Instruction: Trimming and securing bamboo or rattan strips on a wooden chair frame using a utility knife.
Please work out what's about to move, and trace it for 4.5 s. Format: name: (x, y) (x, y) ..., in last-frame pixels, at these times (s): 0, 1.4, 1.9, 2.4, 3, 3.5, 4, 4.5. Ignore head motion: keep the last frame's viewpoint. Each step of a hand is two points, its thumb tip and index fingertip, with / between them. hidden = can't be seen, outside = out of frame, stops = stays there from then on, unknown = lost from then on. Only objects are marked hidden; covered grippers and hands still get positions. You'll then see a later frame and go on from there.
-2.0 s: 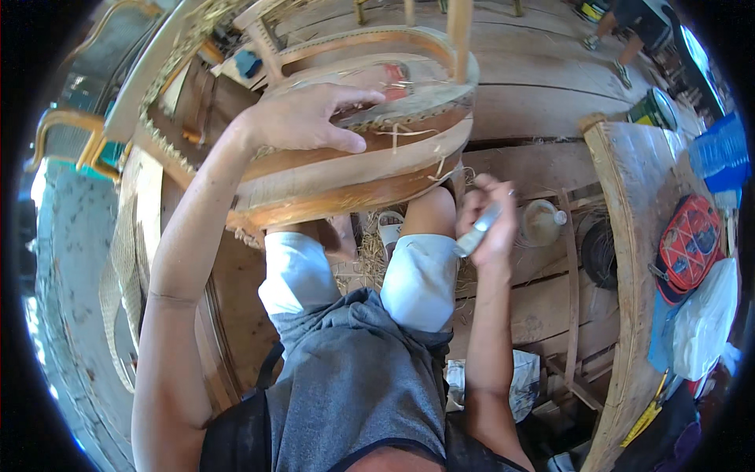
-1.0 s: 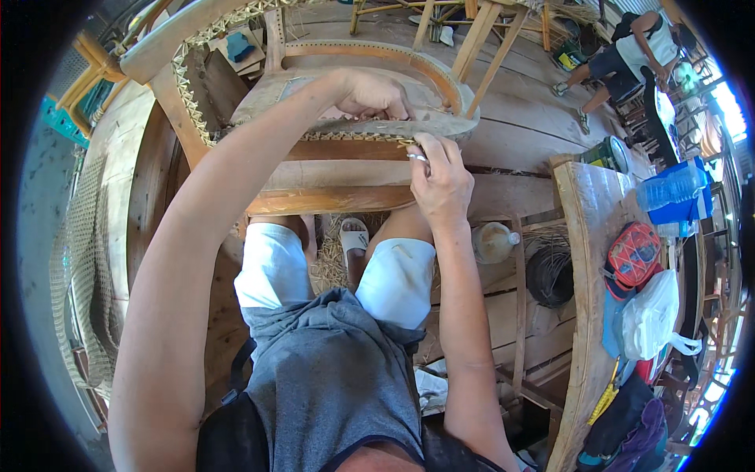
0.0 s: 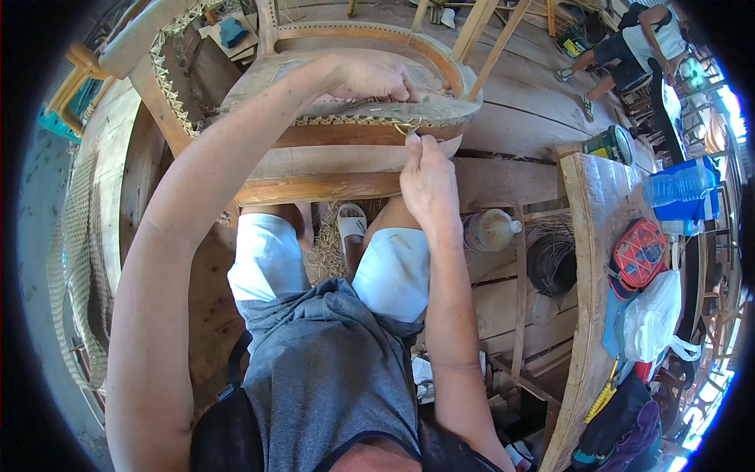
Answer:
wooden chair frame: (324, 109) (305, 103) (299, 102) (298, 106) (302, 112) (297, 121) (303, 91) (309, 50)
metal utility knife: hidden hidden (417, 120) hidden hidden hidden (414, 172) (403, 96)
bent rattan scrap: (408, 127) (500, 176) hidden hidden hidden hidden hidden hidden
long rattan strip: hidden (414, 131) (428, 181) (441, 237) hidden hidden hidden hidden
left hand: (402, 96)/(408, 104) (410, 91)/(412, 97) (406, 92)/(405, 95) (409, 97)/(406, 99) (400, 109)/(392, 115) (384, 91)/(376, 96) (337, 106)/(296, 99) (330, 58)/(309, 42)
right hand: (418, 139)/(421, 153) (484, 178)/(504, 187) (402, 132)/(440, 132) (404, 168)/(430, 173) (439, 172)/(451, 158) (421, 170)/(427, 167) (408, 155)/(403, 157) (395, 81)/(378, 77)

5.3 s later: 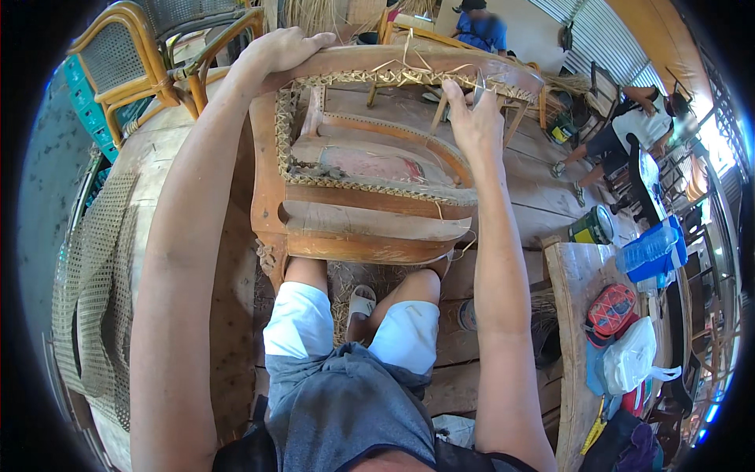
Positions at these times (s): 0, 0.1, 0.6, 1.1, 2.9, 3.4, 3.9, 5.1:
wooden chair frame: (372, 165) (367, 169) (367, 177) (382, 175) (453, 149) (454, 151) (464, 153) (467, 153)
metal utility knife: (479, 92) hidden hidden hidden hidden (537, 126) (571, 156) (569, 161)
left hand: (318, 40)/(313, 41) (311, 45)/(320, 41) (318, 45)/(287, 58) (417, 24)/(407, 38) (429, 77)/(417, 77) (440, 90)/(427, 89) (522, 96)/(509, 94) (519, 92)/(505, 95)
right hand: (450, 87)/(472, 99) (433, 87)/(465, 101) (431, 105)/(442, 125) (480, 103)/(505, 120) (496, 182)/(493, 184) (530, 122)/(523, 114) (562, 140)/(554, 141) (560, 142)/(557, 143)

